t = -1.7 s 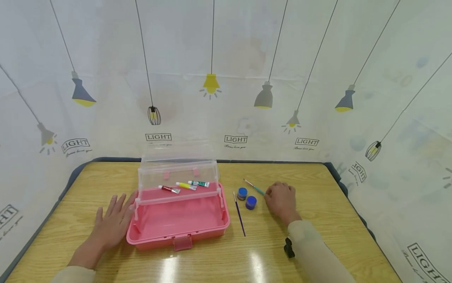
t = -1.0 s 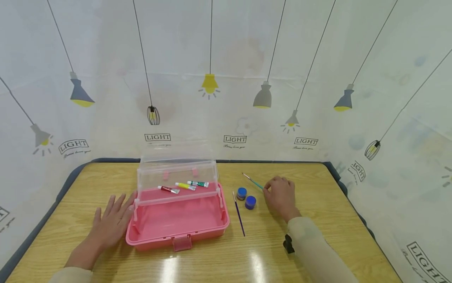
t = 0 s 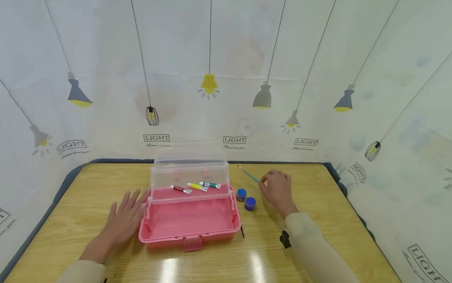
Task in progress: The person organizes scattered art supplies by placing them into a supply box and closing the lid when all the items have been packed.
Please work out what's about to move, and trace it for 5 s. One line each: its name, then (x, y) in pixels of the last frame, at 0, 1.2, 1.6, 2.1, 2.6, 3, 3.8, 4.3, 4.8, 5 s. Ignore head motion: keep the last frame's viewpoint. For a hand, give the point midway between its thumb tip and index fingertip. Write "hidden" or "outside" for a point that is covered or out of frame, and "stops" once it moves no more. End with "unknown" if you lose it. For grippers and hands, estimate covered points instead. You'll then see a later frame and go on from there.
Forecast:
teal paintbrush: (256, 180) (219, 157) (201, 157) (192, 160) (188, 162) stops
right hand: (259, 181) (225, 157) (209, 157) (200, 160) (196, 161) (197, 160) (207, 156) (227, 152) (242, 166) (245, 172)

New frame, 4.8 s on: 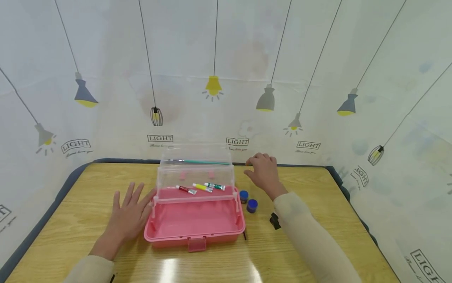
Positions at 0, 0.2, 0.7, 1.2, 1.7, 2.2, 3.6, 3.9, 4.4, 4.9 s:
pink supply box with clear lid and trays: (195, 211) (195, 211) (189, 212) (185, 212) stops
thin dark blue paintbrush: (245, 235) (245, 235) (245, 235) (245, 235) (245, 235) (245, 209) (250, 205) (252, 201) (256, 192) (255, 183)
left hand: (159, 193) (159, 194) (154, 193) (149, 194) stops
right hand: (245, 167) (247, 174) (247, 181) (241, 191) (241, 204) (240, 209) (247, 202) (247, 199) (252, 190) (252, 181)

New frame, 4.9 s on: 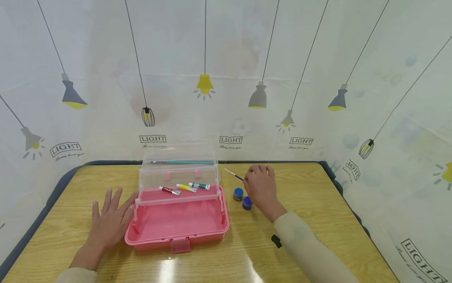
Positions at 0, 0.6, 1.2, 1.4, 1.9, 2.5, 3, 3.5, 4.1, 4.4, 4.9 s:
thin dark blue paintbrush: (241, 178) (234, 166) (222, 160) (217, 159) (201, 157) (184, 157) (182, 159) (182, 160) (187, 161) stops
right hand: (246, 178) (238, 165) (227, 160) (223, 159) (208, 156) (192, 156) (191, 158) (191, 158) (200, 151) (211, 149) (233, 157)

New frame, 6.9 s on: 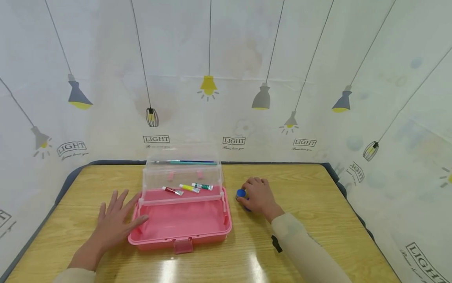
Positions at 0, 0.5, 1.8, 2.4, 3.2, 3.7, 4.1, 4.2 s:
paint jar with light blue lid: (241, 194) (241, 194) (243, 189) (240, 168) (220, 150) (207, 148) (198, 151) (196, 151)
right hand: (240, 192) (240, 192) (243, 187) (240, 167) (221, 152) (208, 150) (200, 151) (198, 151)

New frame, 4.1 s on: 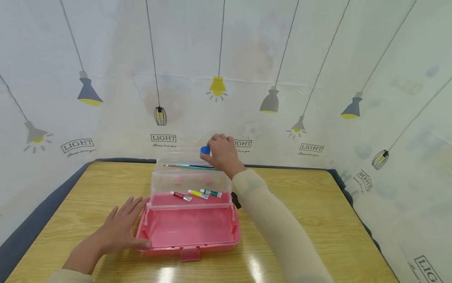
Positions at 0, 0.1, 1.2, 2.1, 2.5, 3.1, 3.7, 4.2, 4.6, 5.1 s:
paint jar with dark blue lid: (255, 208) (255, 208) (255, 208) (255, 208) (255, 208) (255, 208) (255, 208) (255, 207) (255, 206) (254, 198)
right hand: (206, 152) (205, 152) (199, 153) (235, 153) (247, 163) (256, 183) (255, 201) (253, 205) (253, 204) (253, 196)

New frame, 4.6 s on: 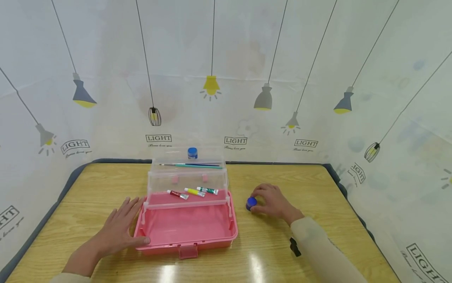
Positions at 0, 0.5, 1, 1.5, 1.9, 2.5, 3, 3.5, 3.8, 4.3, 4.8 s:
paint jar with dark blue lid: (251, 203) (251, 195) (248, 184) (241, 169) (230, 155) (216, 148) (213, 150) stops
right hand: (250, 201) (250, 194) (246, 182) (241, 169) (229, 155) (217, 149) (214, 151) (213, 151) (213, 151) (220, 147) (238, 158)

